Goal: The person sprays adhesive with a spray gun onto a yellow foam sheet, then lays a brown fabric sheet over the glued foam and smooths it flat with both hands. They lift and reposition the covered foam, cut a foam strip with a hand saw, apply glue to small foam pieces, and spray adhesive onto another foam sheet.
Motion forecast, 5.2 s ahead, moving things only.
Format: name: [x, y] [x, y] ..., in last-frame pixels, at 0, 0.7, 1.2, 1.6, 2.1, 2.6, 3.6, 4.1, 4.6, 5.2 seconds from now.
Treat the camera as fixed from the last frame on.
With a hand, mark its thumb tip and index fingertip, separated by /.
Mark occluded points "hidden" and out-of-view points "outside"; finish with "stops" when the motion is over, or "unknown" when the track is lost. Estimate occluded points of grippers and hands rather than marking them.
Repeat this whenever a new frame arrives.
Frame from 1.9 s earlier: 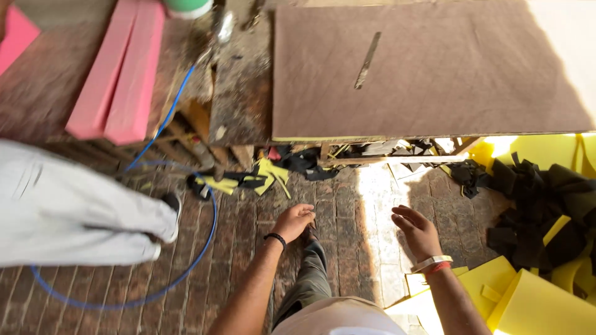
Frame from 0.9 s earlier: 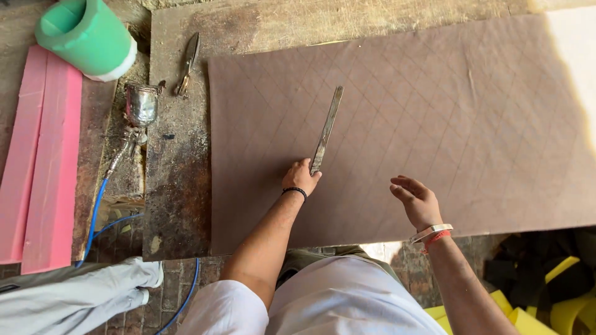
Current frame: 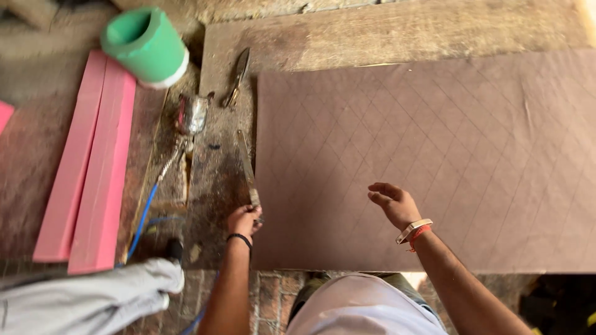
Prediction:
long metal saw blade: [249, 172] [428, 86] [382, 64] [367, 74] [410, 74] [440, 71] [364, 57] [359, 48] [407, 97] [288, 171]
thin yellow foam strip: hidden hidden [369, 74] [369, 74] [369, 74] [369, 74] [369, 74] [377, 62] [400, 129] [271, 192]
left hand: [264, 204]/[260, 202] [384, 162]/[375, 144] [370, 100]/[357, 79] [369, 102]/[356, 81] [368, 103]/[356, 83] [370, 102]/[357, 80] [313, 98]/[295, 82] [312, 98]/[295, 81] [332, 118]/[316, 96] [275, 207]/[281, 209]
right hand: [370, 194]/[370, 188] [418, 143]/[413, 141] [424, 70]/[421, 70] [410, 76]/[402, 73] [451, 70]/[437, 71] [480, 69]/[468, 67] [403, 59]/[400, 59] [391, 68]/[394, 69] [399, 143]/[398, 146] [301, 214]/[304, 212]

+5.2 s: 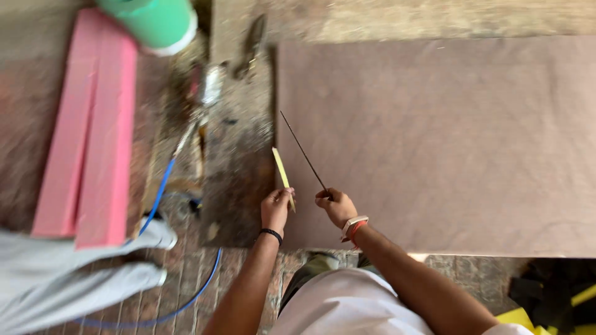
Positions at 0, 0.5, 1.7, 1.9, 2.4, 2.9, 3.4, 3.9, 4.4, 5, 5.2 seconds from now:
long metal saw blade: [304, 154] [236, 175] hidden hidden hidden hidden hidden hidden hidden hidden hidden
yellow foam sheet with brown fabric face: [456, 147] [456, 147] [456, 147] [456, 147] [527, 167] [575, 136] [566, 128] [582, 67] [551, 100] [485, 141] [485, 141]
thin yellow foam strip: [282, 174] [236, 206] outside [533, 334] [514, 263] stops
left hand: [290, 190]/[295, 193] [245, 222]/[246, 218] [502, 281]/[490, 266] [469, 244]/[466, 251] [424, 224]/[426, 227] [450, 195]/[436, 189] [446, 193]/[446, 194] [486, 36]/[454, 40] [444, 88]/[431, 92] [403, 232]/[397, 247] [339, 216]/[334, 215]
right hand: [318, 199]/[319, 197] [272, 239]/[274, 224] outside outside outside outside outside outside outside [534, 173]/[503, 171] [467, 174]/[444, 172]

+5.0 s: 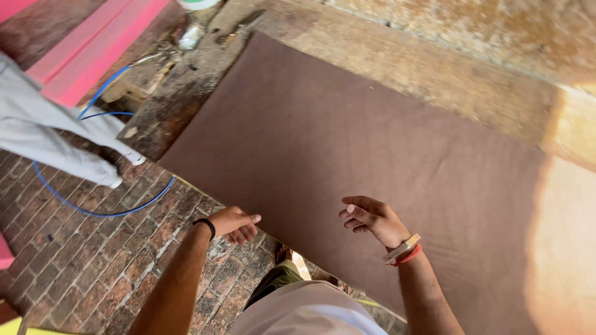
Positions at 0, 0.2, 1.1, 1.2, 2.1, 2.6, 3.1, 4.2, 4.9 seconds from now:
long metal saw blade: hidden hidden [222, 128] [273, 147] outside [472, 177] [232, 191] [412, 199] [388, 170]
yellow foam sheet with brown fabric face: [400, 186] [400, 186] [400, 186] [400, 186] [395, 211] [379, 189] [276, 77] [295, 135] [301, 132]
left hand: [257, 214]/[253, 228] [223, 179]/[225, 180] [222, 140]/[224, 134] [264, 163]/[269, 157] [356, 295]/[362, 291] [366, 276]/[371, 252] [291, 207]/[291, 207] [363, 194]/[353, 161] [371, 174]/[361, 138]
right hand: [354, 205]/[347, 201] [305, 180]/[304, 179] [271, 173]/[272, 174] [279, 176]/[280, 176] outside [454, 227]/[468, 222] [260, 201]/[261, 188] [391, 227]/[400, 215] [375, 182]/[389, 167]

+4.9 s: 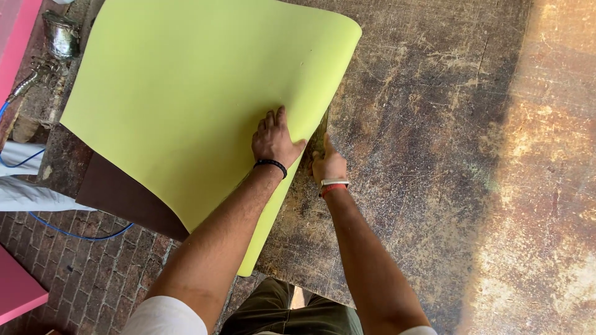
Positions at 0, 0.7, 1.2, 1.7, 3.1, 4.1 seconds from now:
long metal saw blade: [326, 128] [305, 162] [307, 167] [295, 143] [310, 108] [238, 124]
yellow foam sheet with brown fabric face: [214, 112] [202, 109] [196, 110] [195, 112] [188, 103] [156, 101]
left hand: [305, 141]/[279, 99] [295, 139]/[269, 96] [276, 135]/[241, 89] [262, 135]/[231, 93] [212, 110]/[173, 71] [136, 99]/[98, 67]
right hand: [314, 148]/[328, 124] [300, 184]/[311, 161] [307, 211]/[320, 186] [292, 165]/[304, 146] [304, 150]/[317, 129] [244, 148]/[251, 123]

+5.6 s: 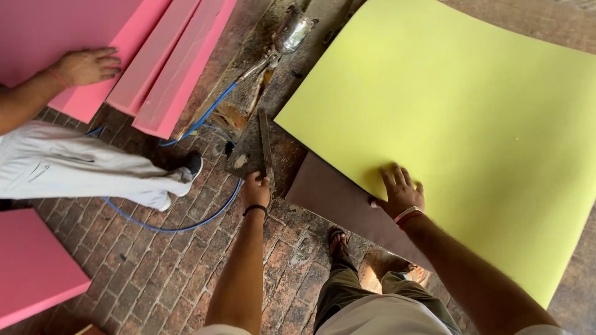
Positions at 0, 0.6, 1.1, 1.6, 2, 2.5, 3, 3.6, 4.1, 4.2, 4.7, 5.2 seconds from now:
yellow foam sheet with brown fabric face: [442, 144] [473, 157] outside [582, 211] outside outside [555, 211] [511, 216] [518, 196] [509, 190] [512, 192] [482, 186]
left hand: [267, 172]/[258, 170] [392, 252]/[385, 260] [434, 256]/[431, 256] [441, 250]/[435, 261] [493, 200]/[479, 196] unknown
right hand: [370, 201]/[382, 165] outside outside outside outside unknown

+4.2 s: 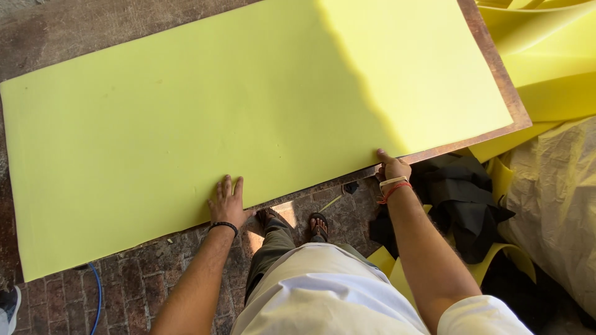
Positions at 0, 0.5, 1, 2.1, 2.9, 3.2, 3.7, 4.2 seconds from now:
left hand: [255, 212]/[238, 176] [231, 210]/[234, 198] [184, 222]/[177, 211] outside outside outside outside outside
right hand: [378, 146]/[384, 154] [374, 155]/[379, 164] [297, 158]/[301, 150] [93, 176]/[100, 155] [42, 226]/[51, 219] [8, 225]/[14, 215] outside outside

